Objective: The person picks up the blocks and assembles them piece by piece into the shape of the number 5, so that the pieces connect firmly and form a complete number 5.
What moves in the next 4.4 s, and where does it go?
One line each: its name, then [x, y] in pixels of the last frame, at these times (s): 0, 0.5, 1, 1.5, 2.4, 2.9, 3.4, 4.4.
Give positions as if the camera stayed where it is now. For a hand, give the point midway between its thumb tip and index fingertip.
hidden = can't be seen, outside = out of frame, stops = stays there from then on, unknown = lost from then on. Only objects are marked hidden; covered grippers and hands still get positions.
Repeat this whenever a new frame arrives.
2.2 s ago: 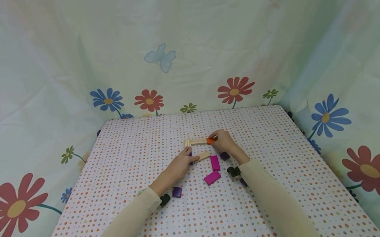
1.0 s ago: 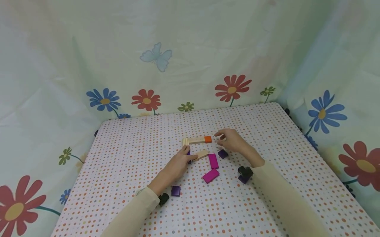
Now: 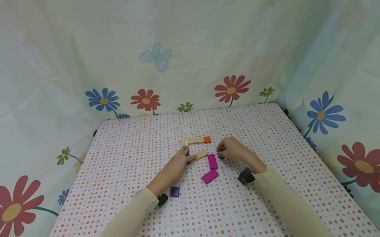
dark purple square block: [221, 154] [221, 153] [221, 150] [213, 148] stops
right hand: [226, 154] [226, 151] [228, 151] [221, 149] stops

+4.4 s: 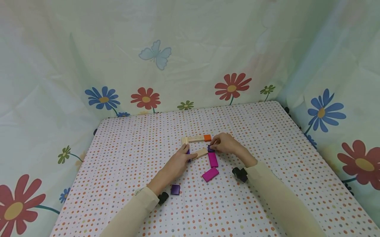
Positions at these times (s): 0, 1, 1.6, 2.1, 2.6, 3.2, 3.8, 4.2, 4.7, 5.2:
purple rectangular block: [243, 177] [243, 177] [243, 177] [245, 174] [246, 174] [231, 183] [215, 195] [215, 194] [212, 195] [202, 193]
right hand: [219, 146] [224, 141] [239, 147] [246, 168] [247, 175] [232, 187] [217, 200] [222, 196] [221, 197] [213, 194]

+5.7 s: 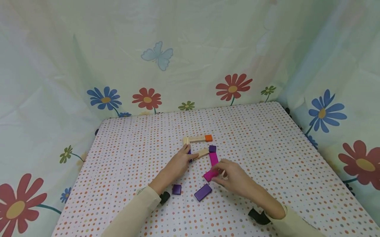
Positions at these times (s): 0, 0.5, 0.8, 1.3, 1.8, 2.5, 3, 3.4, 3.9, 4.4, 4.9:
purple rectangular block: [203, 192] [203, 192] [203, 192] [203, 192] [203, 192] [203, 192] [204, 192] [198, 177] [191, 176] [194, 177] [196, 179]
left hand: [201, 157] [202, 157] [202, 157] [202, 157] [202, 148] [214, 183] [212, 195] [205, 179] [198, 177] [199, 177] [202, 179]
right hand: [220, 176] [221, 154] [218, 153] stops

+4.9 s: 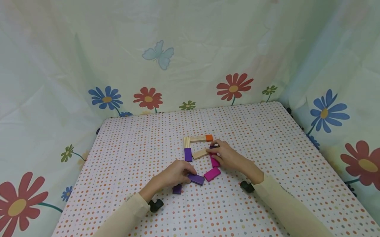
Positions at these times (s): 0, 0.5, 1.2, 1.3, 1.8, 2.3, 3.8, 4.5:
left hand: [202, 179] [204, 179] [212, 175] [214, 174] [218, 181] [220, 177] [208, 168] [194, 171]

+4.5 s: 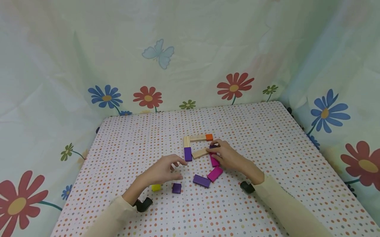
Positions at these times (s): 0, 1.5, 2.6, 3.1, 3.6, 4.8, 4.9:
purple square block: [176, 188] [183, 180] [189, 177] stops
yellow square block: [156, 188] [156, 188] [156, 188] [156, 188] [157, 180] [177, 175] [178, 174]
left hand: [194, 171] [194, 181] [197, 178] [174, 175] [170, 183] [185, 175] [186, 175]

